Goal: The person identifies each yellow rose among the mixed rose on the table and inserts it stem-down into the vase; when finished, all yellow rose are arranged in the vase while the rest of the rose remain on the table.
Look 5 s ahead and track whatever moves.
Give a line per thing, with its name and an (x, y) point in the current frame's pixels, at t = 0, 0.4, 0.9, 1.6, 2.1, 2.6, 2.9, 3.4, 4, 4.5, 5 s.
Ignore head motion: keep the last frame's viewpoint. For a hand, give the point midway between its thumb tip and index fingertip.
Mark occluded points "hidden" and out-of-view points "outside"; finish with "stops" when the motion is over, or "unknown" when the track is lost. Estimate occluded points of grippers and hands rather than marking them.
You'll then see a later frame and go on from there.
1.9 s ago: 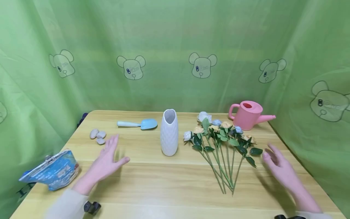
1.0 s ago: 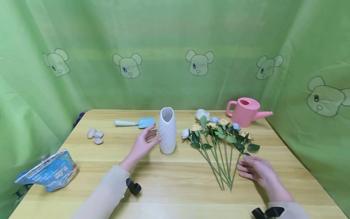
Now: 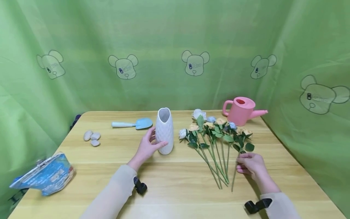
yellow rose: (240, 152) (243, 144) (223, 120) (174, 61) (168, 83) (165, 107) stops
right hand: (244, 158) (247, 148) (226, 129) (181, 79) (177, 95) (182, 115) (195, 124) (216, 133) (221, 145) (231, 148) (231, 151)

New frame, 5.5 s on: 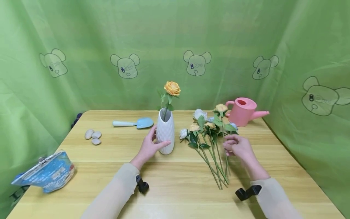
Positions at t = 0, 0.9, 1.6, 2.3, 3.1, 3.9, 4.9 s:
yellow rose: (224, 135) (194, 93) (170, 83) (166, 117) stops
yellow rose: (213, 147) (213, 147) (213, 147) (213, 147) (213, 147) (213, 147) (214, 129)
right hand: (232, 140) (201, 109) (178, 100) (179, 122) (214, 132) (220, 146) (220, 132)

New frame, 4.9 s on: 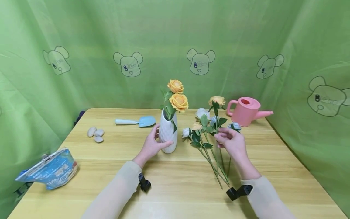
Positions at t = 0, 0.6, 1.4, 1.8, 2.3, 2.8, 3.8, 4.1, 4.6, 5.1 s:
yellow rose: (217, 129) (218, 94) (219, 79) (216, 78) (201, 92) (186, 99) (184, 101) stops
yellow rose: (206, 149) (206, 149) (206, 149) (206, 149) (206, 149) (206, 149) (206, 149) (206, 149) (205, 149) (207, 139)
right hand: (223, 132) (218, 105) (212, 88) (210, 88) (200, 101) (187, 111) (204, 125) (214, 131) (212, 144) (215, 138)

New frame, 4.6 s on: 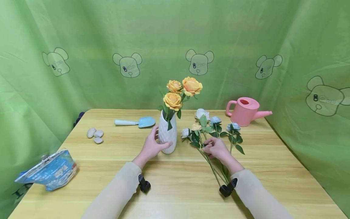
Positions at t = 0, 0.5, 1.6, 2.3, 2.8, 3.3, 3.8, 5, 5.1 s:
yellow rose: (205, 149) (206, 139) (231, 94) (230, 94) (223, 92) (209, 94) (209, 87) (208, 70) (204, 73)
right hand: (212, 145) (214, 138) (230, 97) (228, 96) (217, 97) (208, 99) (210, 93) (210, 77) (207, 79)

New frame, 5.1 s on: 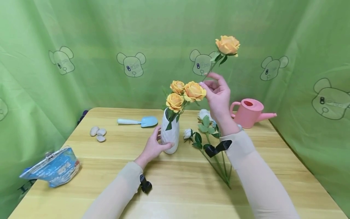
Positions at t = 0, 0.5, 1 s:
yellow rose: (208, 74) (203, 87) (204, 95)
right hand: (211, 80) (203, 94) (203, 99)

